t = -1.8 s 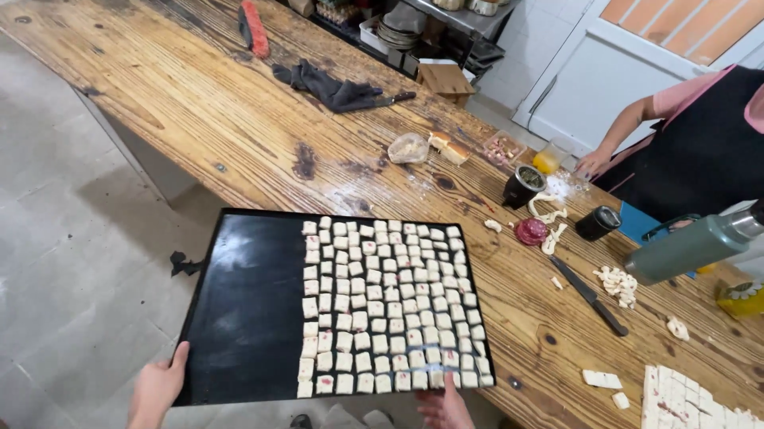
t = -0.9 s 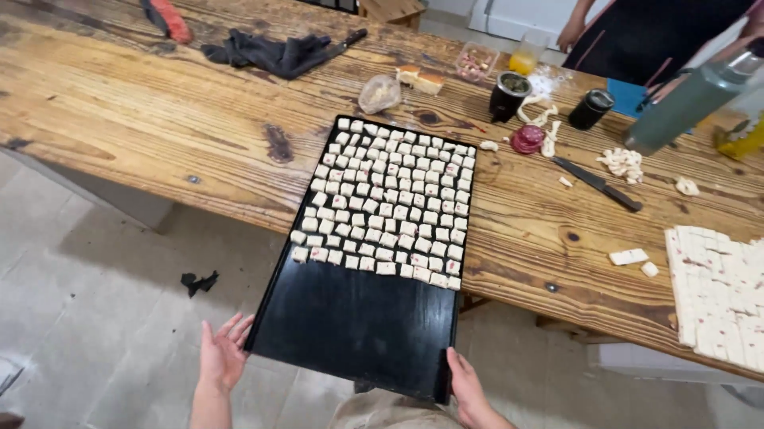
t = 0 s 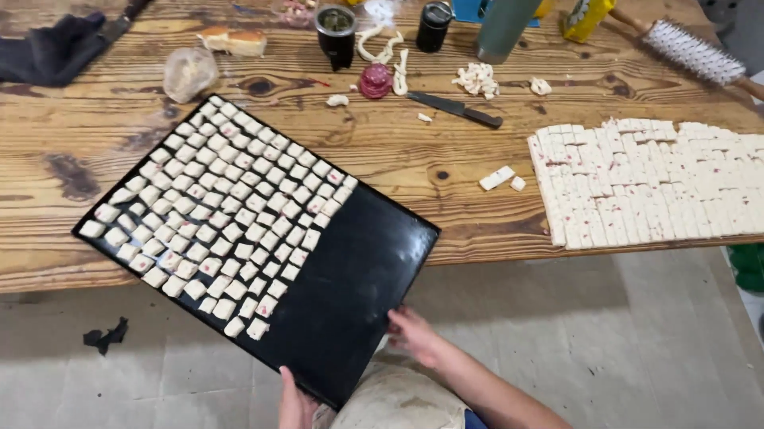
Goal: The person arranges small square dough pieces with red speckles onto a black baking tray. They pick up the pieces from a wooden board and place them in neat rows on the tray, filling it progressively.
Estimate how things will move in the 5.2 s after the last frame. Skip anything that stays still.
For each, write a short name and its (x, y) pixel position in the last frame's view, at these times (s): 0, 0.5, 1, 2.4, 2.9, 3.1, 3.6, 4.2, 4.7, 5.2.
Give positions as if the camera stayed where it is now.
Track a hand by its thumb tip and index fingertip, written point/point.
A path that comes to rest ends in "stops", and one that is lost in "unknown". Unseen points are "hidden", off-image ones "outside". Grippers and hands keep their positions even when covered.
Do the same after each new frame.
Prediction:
black baking tray: (260, 238) (288, 199) (307, 198) stops
short speckled dough strip: (497, 178) (497, 178) (476, 171) (349, 282) (349, 273) (355, 262) stops
long speckled dough strip: hidden hidden hidden (535, 160) (535, 160) (535, 160) (535, 160) (537, 160) (565, 150) (529, 159)
left hand: (280, 367)/(303, 360) (381, 286)/(409, 311) (384, 294)/(393, 291) (345, 289)/(339, 281) (344, 269)/(339, 260) (338, 269)/(339, 254) (337, 261)/(342, 259) (523, 188)/(518, 178) (565, 182)/(556, 171) (540, 153)/(539, 144)
right hand: (393, 308)/(394, 316) (481, 204)/(479, 188) (482, 178)/(479, 170) (347, 254)/(346, 253) (344, 251)/(347, 245) (347, 236)/(351, 232) (485, 196)/(494, 185) (537, 157)/(532, 142) (570, 143)/(566, 127) (544, 132)/(528, 136)

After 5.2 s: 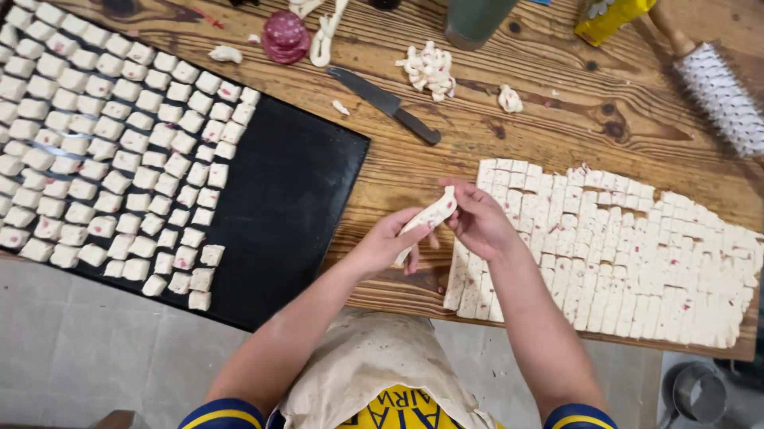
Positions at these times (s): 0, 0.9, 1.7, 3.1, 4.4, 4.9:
long speckled dough strip: (427, 219) (179, 269) (164, 273) (197, 255) (216, 186) hidden
left hand: (424, 229)/(434, 212) (185, 274)/(177, 251) (165, 288)/(164, 254) (185, 258)/(196, 238) (201, 195)/(200, 183) (136, 243)/(151, 234)
right hand: (454, 193)/(439, 187) (199, 267)/(203, 259) (193, 250)/(197, 240) (216, 190)/(221, 180) (207, 173)/(214, 163) (289, 141)/(298, 134)

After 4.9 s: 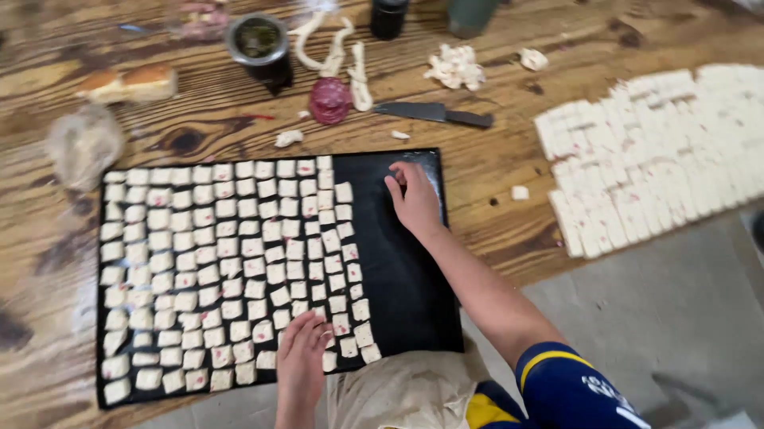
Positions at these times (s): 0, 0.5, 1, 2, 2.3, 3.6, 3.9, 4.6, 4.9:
small square dough piece: (519, 193) (444, 183) (340, 167) stops
speckled dough strip: (566, 224) (566, 224) (566, 224) (576, 221) (587, 215) (369, 394) (387, 394) (373, 369) (375, 357)
left hand: (309, 327)/(312, 314) (302, 339)/(304, 333) (305, 375)/(303, 370) (600, 241)/(562, 216) (585, 241)/(571, 221) (371, 394)/(366, 377) (392, 385)/(388, 370) (378, 373)/(373, 351) (377, 357)/(368, 341)
right hand: (394, 177)/(396, 169) (440, 185)/(445, 179) (353, 168)/(365, 168) (565, 221)/(566, 197) (587, 219)/(588, 196) (386, 350)/(384, 333) (385, 335)/(386, 325) (376, 316)/(379, 294) (383, 313)/(383, 308)

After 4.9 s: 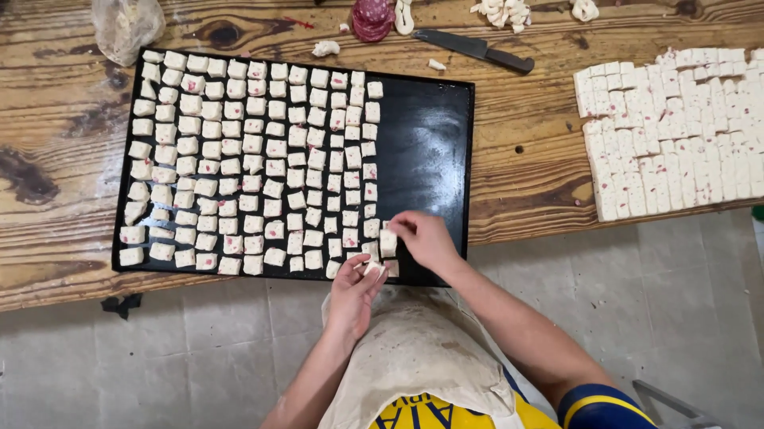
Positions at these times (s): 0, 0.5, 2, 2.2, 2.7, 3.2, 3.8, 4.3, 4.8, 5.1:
speckled dough strip: (374, 271) (372, 238) hidden hidden hidden hidden hidden hidden hidden hidden
speckled dough strip: (584, 94) (584, 94) (592, 94) (611, 83) (507, 180) (392, 220) (378, 192) (374, 167) hidden hidden
left hand: (376, 270)/(369, 255) (372, 243)/(364, 234) (599, 117)/(578, 95) (604, 107)/(594, 89) (511, 185)/(503, 166) (397, 221)/(389, 212) (384, 199)/(375, 187) (377, 169)/(369, 162) (347, 200)/(367, 199) (382, 226)/(389, 219)
right hand: (389, 228)/(389, 225) (387, 203)/(388, 195) (586, 100)/(589, 85) (608, 89)/(608, 73) (510, 141)/(503, 131) (388, 163)/(385, 156) (380, 176)/(378, 166) (379, 146)/(375, 136) (406, 93)/(409, 86) (572, 119)/(571, 101)

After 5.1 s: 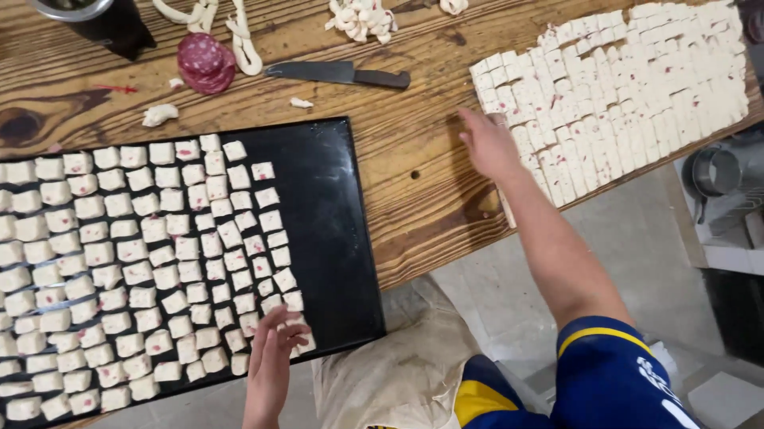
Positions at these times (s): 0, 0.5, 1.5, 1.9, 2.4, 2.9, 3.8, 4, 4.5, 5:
speckled dough strip: (495, 153) (492, 149) (351, 247) (287, 296) (318, 325) (284, 350) hidden hidden hidden hidden
left hand: (271, 325)/(284, 304) (499, 185)/(475, 159) (355, 246)/(344, 229) (283, 293)/(277, 280) (317, 327)/(319, 314) (284, 367)/(275, 351) (305, 346)/(295, 329) (292, 343)/(292, 333) (442, 275)/(438, 257) (535, 214)/(520, 197)
right hand: (459, 139)/(454, 118) (491, 159)/(495, 141) (320, 152)/(319, 140) (252, 185)/(252, 173) (324, 286)/(317, 275) (322, 347)/(323, 334) (308, 306)/(308, 290) (332, 284)/(333, 261) (526, 238)/(511, 187) (521, 222)/(519, 191)

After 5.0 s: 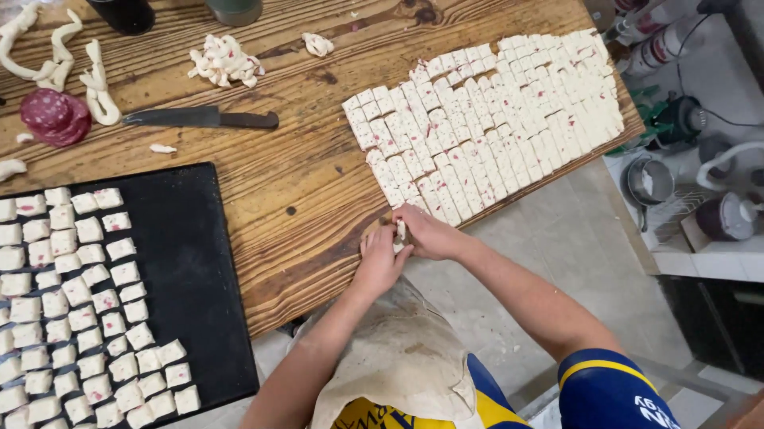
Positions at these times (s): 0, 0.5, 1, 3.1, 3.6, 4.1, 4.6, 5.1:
short speckled dough strip: (400, 234) (315, 241) (167, 384) hidden hidden hidden hidden hidden
speckled dough strip: hidden hidden hidden (366, 125) (306, 214) (220, 341) (127, 368) (132, 325)
left hand: (409, 246)/(396, 229) (306, 247)/(307, 236) (167, 389)/(151, 377) (364, 144)/(354, 139) unknown
right hand: (402, 254)/(395, 223) (311, 252)/(303, 226) (173, 328)/(179, 311) (362, 110)/(353, 91) unknown

